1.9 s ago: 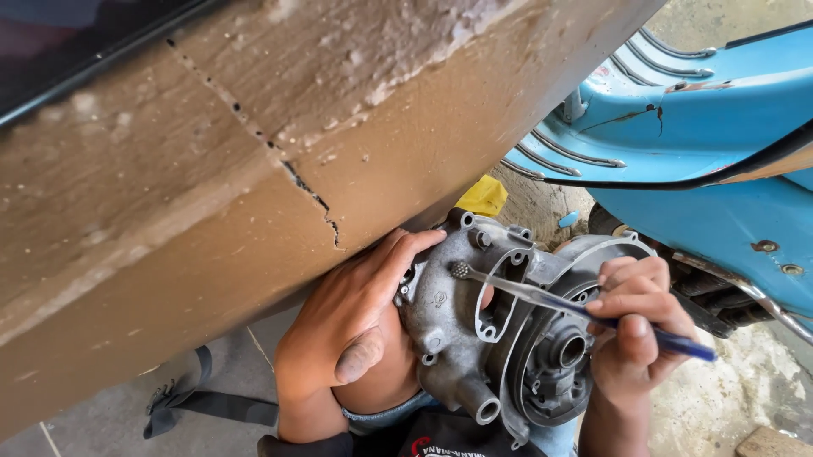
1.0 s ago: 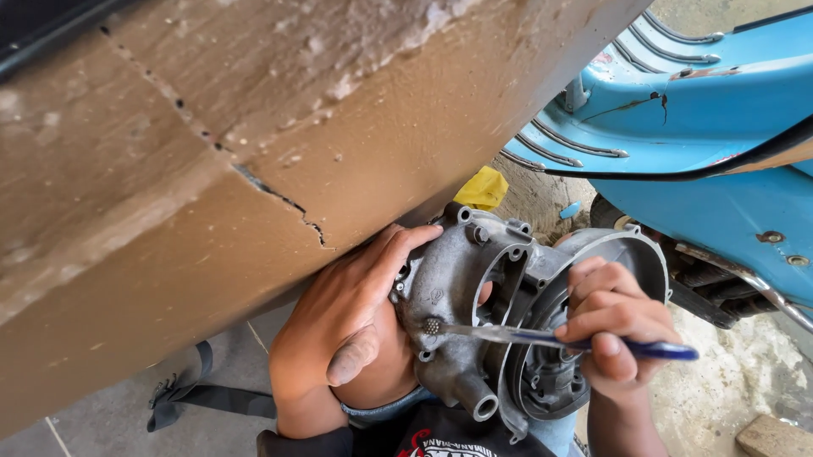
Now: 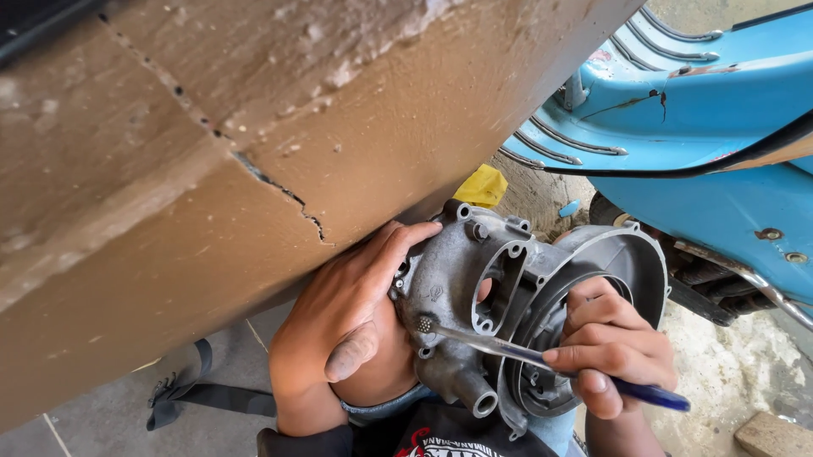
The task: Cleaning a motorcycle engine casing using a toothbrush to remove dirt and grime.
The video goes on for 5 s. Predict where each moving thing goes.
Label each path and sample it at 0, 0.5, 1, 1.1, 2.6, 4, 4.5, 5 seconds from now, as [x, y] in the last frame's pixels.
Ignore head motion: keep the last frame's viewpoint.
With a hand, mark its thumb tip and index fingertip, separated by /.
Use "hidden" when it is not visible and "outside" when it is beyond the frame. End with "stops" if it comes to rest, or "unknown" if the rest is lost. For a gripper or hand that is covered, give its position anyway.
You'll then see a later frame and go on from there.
blue and clear toothbrush: [549, 362] [589, 312] [519, 338] [560, 313] [535, 324] [525, 329] [522, 330] [529, 359]
grey metal engine casing: [514, 317] [517, 318] [518, 315] [519, 316] [523, 338] [523, 338] [523, 338] [512, 329]
left hand: [392, 360]/[435, 228] [373, 363]/[436, 228] [406, 354]/[440, 229] [381, 370]/[439, 228] [7, 407]/[1, 284] outside [200, 256]/[198, 171] [437, 340]/[440, 286]
right hand: [584, 374]/[551, 358] [642, 325]/[602, 309] [550, 337]/[519, 340] [587, 306]/[543, 304] [575, 334]/[546, 326] [562, 341]/[537, 330] [559, 342]/[537, 332] [568, 355]/[538, 351]

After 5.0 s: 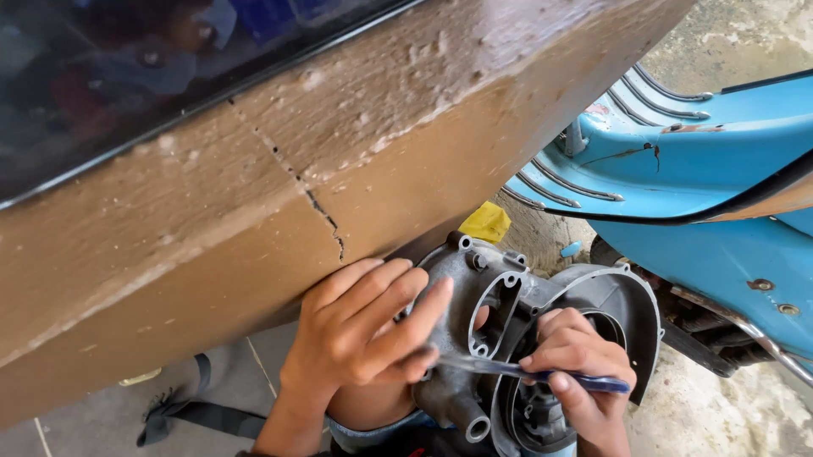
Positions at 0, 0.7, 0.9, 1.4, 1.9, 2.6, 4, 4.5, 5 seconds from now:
blue and clear toothbrush: [523, 371] [574, 336] [536, 356] [585, 331] [565, 329] [574, 316] [541, 374] [596, 351] [541, 384]
left hand: [441, 341]/[445, 295] [409, 351]/[409, 265] [389, 357]/[403, 275] [387, 371]/[407, 278] [377, 380]/[406, 276] [383, 369]/[402, 278] [428, 393]/[435, 252] [424, 384]/[431, 250] [438, 385]/[440, 247]
right hand: [559, 367]/[532, 364] [598, 337]/[569, 337] [584, 347]/[556, 350] [614, 335]/[585, 335] [594, 333]/[564, 336] [608, 332]/[582, 325] [595, 356]/[562, 367] [634, 351]/[595, 345] [580, 370]/[586, 368]

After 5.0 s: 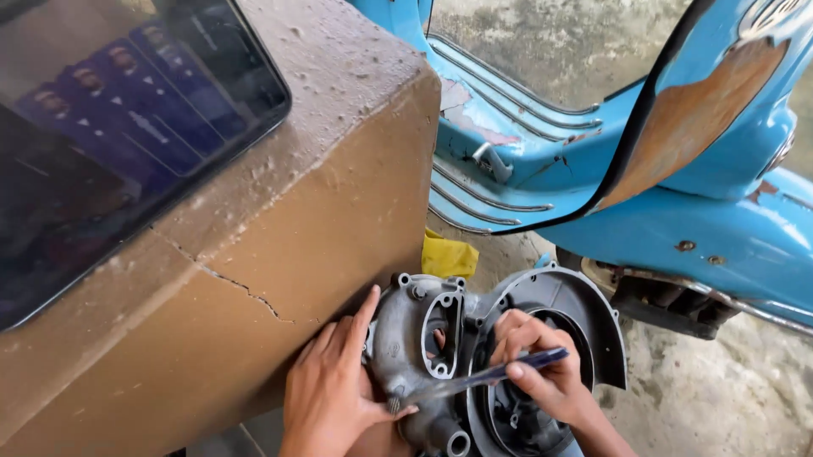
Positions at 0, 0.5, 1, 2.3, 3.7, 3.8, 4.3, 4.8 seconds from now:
blue and clear toothbrush: [480, 378] [502, 358] [479, 377] [481, 359] [520, 335] [526, 311] [513, 352] [514, 352]
grey metal engine casing: [473, 363] [471, 365] [471, 360] [470, 353] [463, 345] stops
left hand: [413, 408]/[376, 287] [410, 422]/[383, 308] [347, 372]/[386, 303] [407, 405]/[375, 287] [414, 401]/[372, 283] [416, 400]/[375, 283] [414, 393]/[378, 283] [418, 391]/[379, 282]
right hand: [507, 356]/[513, 353] [530, 343]/[526, 352] [517, 362]/[515, 364] [509, 337]/[510, 340] [545, 322]/[537, 324] [563, 304]/[558, 307] [547, 332]/[540, 336] [550, 334]/[543, 337]

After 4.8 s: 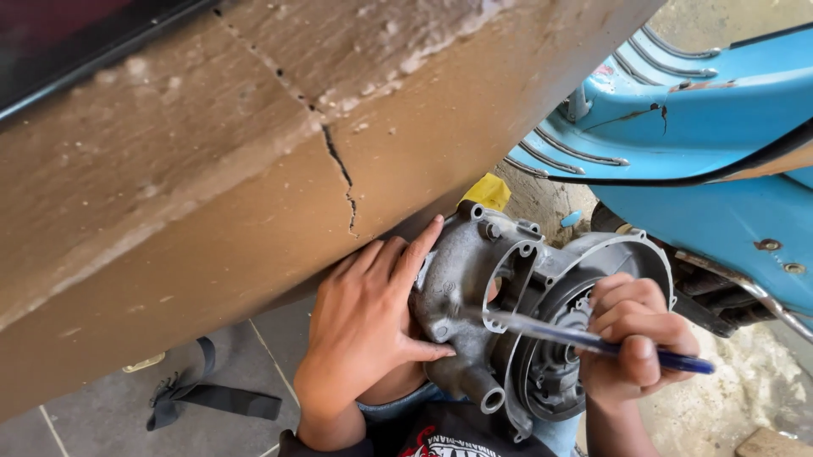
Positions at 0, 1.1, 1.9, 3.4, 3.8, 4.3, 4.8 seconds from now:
blue and clear toothbrush: [579, 339] [639, 326] [606, 305] [663, 323] [668, 332] [640, 334] [638, 333]
grey metal engine casing: [523, 314] [531, 319] [523, 324] [577, 314] [578, 320] [584, 325] [583, 326]
left hand: [444, 349]/[438, 214] [444, 349]/[442, 215] [429, 361]/[432, 244] [488, 334]/[459, 278] [487, 336]/[457, 284] [488, 350]/[449, 310] [492, 346]/[449, 315]
right hand: [642, 334]/[620, 332] [721, 325]/[692, 327] [642, 335]/[624, 310] [743, 355]/[706, 344] [749, 360]/[716, 351] [727, 353]/[719, 342] [720, 358]/[730, 340]

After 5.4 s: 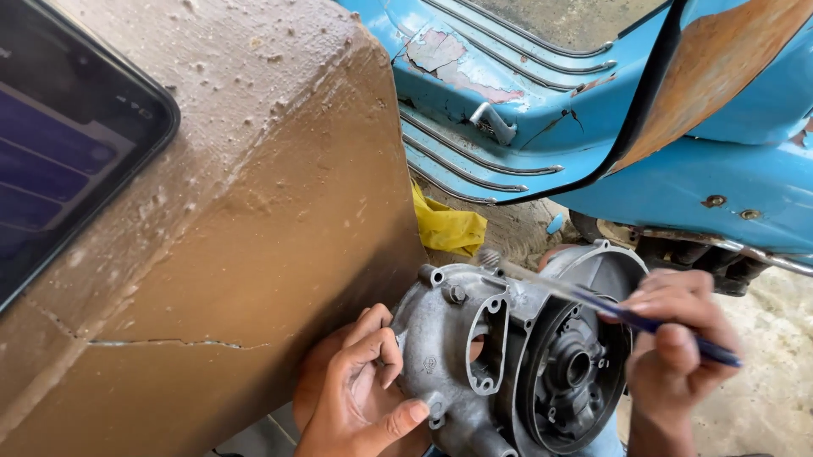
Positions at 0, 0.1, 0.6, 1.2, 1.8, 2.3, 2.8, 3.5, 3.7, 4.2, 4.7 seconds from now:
blue and clear toothbrush: [606, 307] [609, 329] [551, 384] [607, 352] [595, 359] [597, 344] [604, 351] [628, 348] [575, 390] [572, 400] [569, 355]
grey metal engine casing: [513, 354] [511, 350] [503, 357] [516, 346] [505, 351] [492, 359] [481, 370] [490, 372] [495, 368] [503, 344] [508, 346]
left hand: [423, 407]/[390, 386] [420, 401]/[389, 383] [418, 399]/[383, 379] [442, 416]/[388, 369] [399, 435]/[383, 362] [335, 377]/[371, 326] [326, 380]/[375, 321] [327, 380]/[373, 306] [334, 390]/[373, 340] [342, 379]/[387, 338] [345, 370]/[385, 339]
right hand: [668, 333]/[635, 324] [668, 347]/[634, 333] [621, 382]/[588, 373] [679, 355]/[647, 351] [652, 366]/[623, 356] [662, 362]/[629, 349] [676, 372]/[644, 359] [689, 371]/[666, 361] [648, 405]/[618, 386] [634, 389]/[610, 391] [645, 391]/[605, 374]

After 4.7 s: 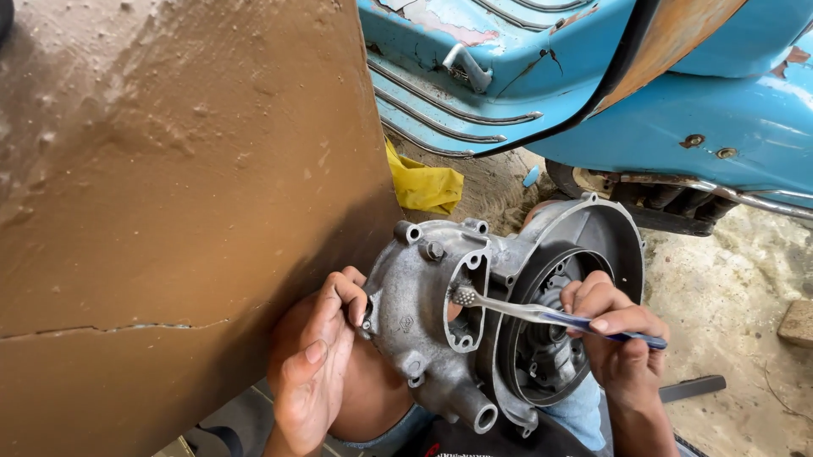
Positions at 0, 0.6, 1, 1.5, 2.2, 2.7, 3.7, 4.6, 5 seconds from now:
blue and clear toothbrush: [559, 319] [533, 377] [553, 340] [567, 296] [551, 340] [595, 341] [577, 353] [597, 342] [591, 317]
grey metal engine casing: [495, 315] [505, 331] [512, 322] [498, 320] [497, 316] [499, 320] [491, 320] [482, 320] [484, 316]
left hand: [319, 354]/[364, 316] [325, 355]/[363, 329] [324, 355]/[369, 323] [324, 352]/[365, 325] [321, 351]/[363, 323] [324, 348]/[364, 323] [322, 343]/[359, 317] [316, 347]/[355, 320] [314, 345]/[348, 295]
right hand: [638, 351]/[597, 336] [597, 393]/[561, 375] [608, 359]/[586, 344] [615, 330]/[596, 319] [607, 338]/[583, 335] [640, 334]/[617, 342] [623, 343]/[597, 349] [664, 328]/[633, 344] [657, 332]/[625, 328]

